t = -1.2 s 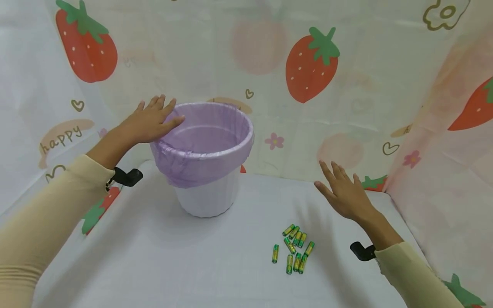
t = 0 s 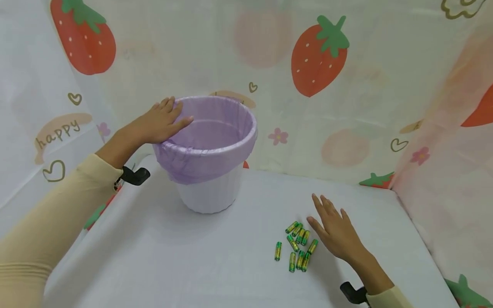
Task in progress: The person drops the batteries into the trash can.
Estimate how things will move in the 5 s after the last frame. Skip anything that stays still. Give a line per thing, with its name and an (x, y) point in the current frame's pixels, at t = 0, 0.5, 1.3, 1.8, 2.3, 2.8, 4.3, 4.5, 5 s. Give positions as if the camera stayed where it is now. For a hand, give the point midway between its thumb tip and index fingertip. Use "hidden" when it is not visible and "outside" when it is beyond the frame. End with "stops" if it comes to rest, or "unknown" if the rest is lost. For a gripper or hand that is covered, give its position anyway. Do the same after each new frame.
green and yellow battery: (312, 247) (312, 247) (312, 247) (312, 247) (312, 248) (311, 246) (293, 188) (289, 176) (275, 159)
right hand: (303, 203) (301, 217) (309, 236) (307, 240) (305, 245) (304, 241) (290, 189) (286, 179) (273, 163)

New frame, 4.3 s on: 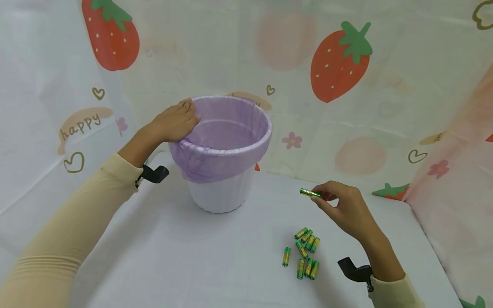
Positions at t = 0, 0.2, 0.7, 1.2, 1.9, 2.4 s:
green and yellow battery: (310, 193) (307, 181) (293, 163) (283, 147) (272, 131) (265, 122)
right hand: (305, 195) (301, 184) (289, 167) (280, 151) (269, 136) (263, 128)

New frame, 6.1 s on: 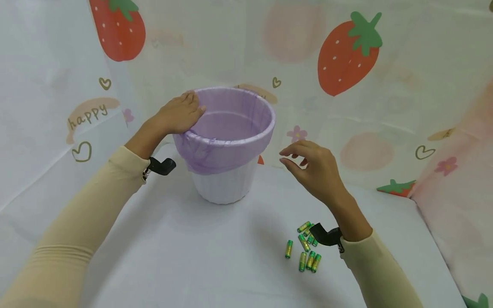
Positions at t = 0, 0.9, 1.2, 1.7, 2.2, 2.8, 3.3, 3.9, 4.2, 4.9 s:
right hand: (276, 159) (285, 192) (290, 199) (295, 210) (301, 218) (311, 222) (314, 227) (314, 231) stops

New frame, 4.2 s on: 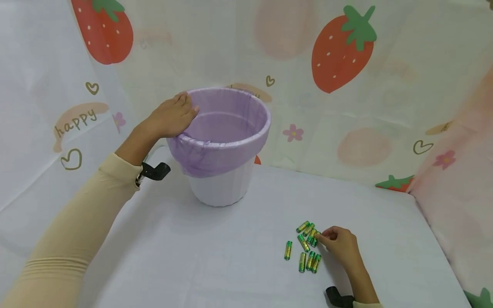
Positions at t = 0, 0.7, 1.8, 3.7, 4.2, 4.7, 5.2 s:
green and yellow battery: (316, 240) (318, 240) (321, 240) (326, 233) (326, 228) (322, 223) (314, 214)
right hand: (312, 231) (312, 232) (312, 235) (317, 229) (317, 223) (314, 218) (307, 209)

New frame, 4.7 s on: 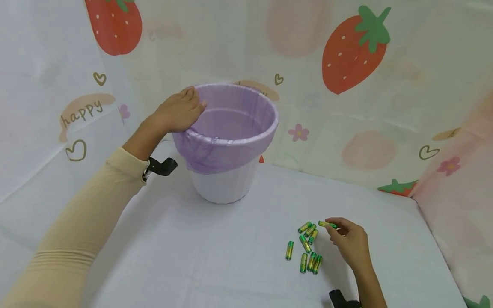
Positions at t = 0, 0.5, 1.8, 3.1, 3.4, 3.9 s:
green and yellow battery: (327, 224) (321, 215) (302, 165) (269, 124) (262, 116) (250, 113)
right hand: (318, 219) (311, 210) (294, 165) (263, 127) (257, 120) (245, 116)

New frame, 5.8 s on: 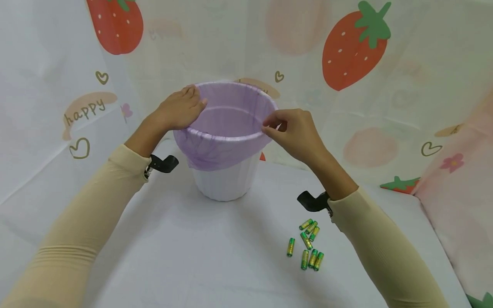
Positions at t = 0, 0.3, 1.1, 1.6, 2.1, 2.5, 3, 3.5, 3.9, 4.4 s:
right hand: (259, 132) (265, 146) (276, 190) (278, 211) (283, 230) (292, 235) (308, 236) (312, 244) (312, 252) (310, 254)

